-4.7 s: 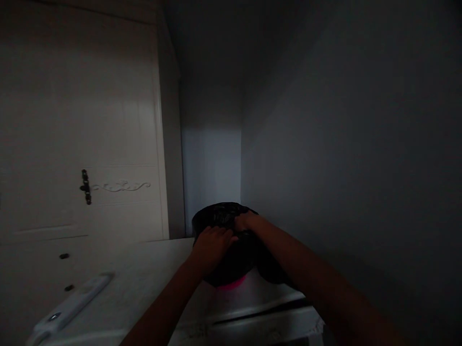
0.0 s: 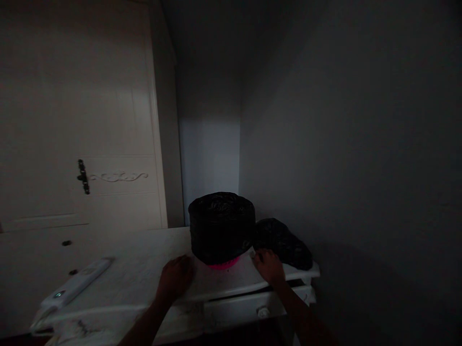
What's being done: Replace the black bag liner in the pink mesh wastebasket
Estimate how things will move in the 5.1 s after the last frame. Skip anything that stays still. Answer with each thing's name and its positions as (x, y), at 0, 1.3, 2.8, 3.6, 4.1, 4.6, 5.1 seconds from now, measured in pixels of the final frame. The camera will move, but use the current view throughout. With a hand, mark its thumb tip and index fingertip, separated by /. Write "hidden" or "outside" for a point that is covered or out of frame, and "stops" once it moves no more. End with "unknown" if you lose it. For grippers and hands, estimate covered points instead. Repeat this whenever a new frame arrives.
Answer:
black plastic bag: (222, 227) (222, 227) (222, 227) (222, 227) (222, 227) (220, 218) (219, 209)
left hand: (189, 266)/(190, 261) (189, 265)/(188, 255) (189, 266)/(189, 263) (189, 266)/(190, 265) (173, 246)/(180, 246) (189, 227)/(191, 221) (202, 230)/(202, 212)
right hand: (257, 254)/(256, 254) (257, 255)/(256, 253) (257, 254)/(256, 254) (257, 254)/(256, 253) (261, 240)/(255, 242) (255, 214)/(257, 209) (246, 218)/(244, 204)

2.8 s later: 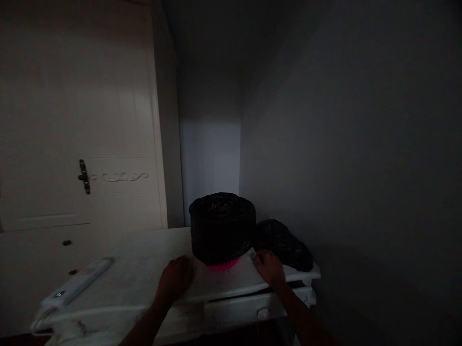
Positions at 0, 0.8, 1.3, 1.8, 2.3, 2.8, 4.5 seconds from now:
black plastic bag: (222, 228) (222, 228) (222, 228) (221, 218) (220, 210) (219, 209) (212, 204)
left hand: (189, 266)/(189, 263) (189, 267)/(190, 265) (174, 246)/(180, 247) (190, 227)/(192, 221) (202, 231)/(202, 212) (204, 205)/(205, 210) (215, 228)/(226, 218)
right hand: (257, 255)/(256, 255) (257, 255)/(256, 254) (261, 241)/(255, 243) (255, 215)/(257, 210) (247, 219)/(244, 205) (246, 201)/(244, 203) unknown

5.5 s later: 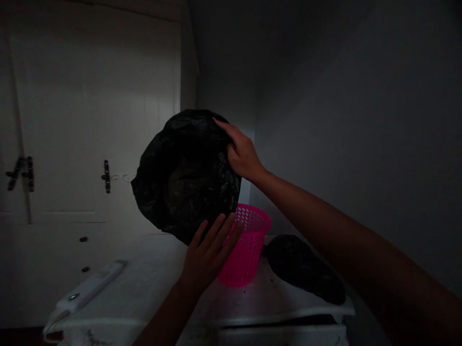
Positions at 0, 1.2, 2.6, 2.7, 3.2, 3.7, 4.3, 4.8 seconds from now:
black plastic bag: (188, 177) (142, 264) stops
black plastic bag with colorful scraps: (303, 266) (294, 265) (245, 197) (245, 205) (244, 212) (241, 220) (240, 222) (245, 206)
left hand: (225, 241)/(242, 226) (240, 316)/(255, 287) unknown
right hand: (225, 144)/(210, 120) (298, 255)/(296, 248) (247, 179)/(247, 169) (241, 195)/(241, 178) (263, 205)/(257, 203) (258, 216)/(252, 210) (248, 224)/(241, 216) (272, 200)/(267, 194)

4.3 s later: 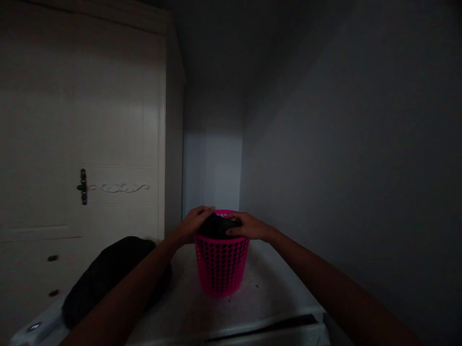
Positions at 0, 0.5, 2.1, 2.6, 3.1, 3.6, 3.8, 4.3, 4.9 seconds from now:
black plastic bag with colorful scraps: (220, 231) (225, 215) (222, 247) stops
left hand: (212, 213)/(214, 216) (193, 208)/(187, 207) (201, 240)/(201, 243) (190, 288)/(193, 284) stops
right hand: (232, 231)/(225, 224) (253, 206)/(249, 201) (245, 241)/(243, 248) (273, 274)/(272, 267) (273, 275)/(273, 278) stops

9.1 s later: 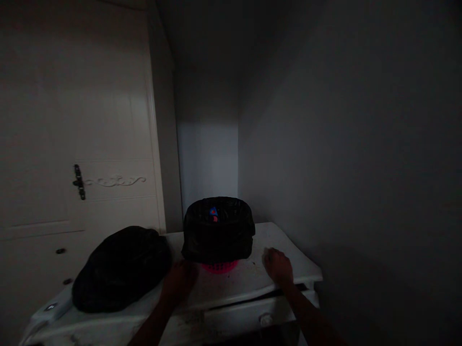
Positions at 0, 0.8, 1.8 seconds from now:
left hand: (192, 268)/(194, 267) (192, 267)/(194, 268) (188, 254)/(185, 241)

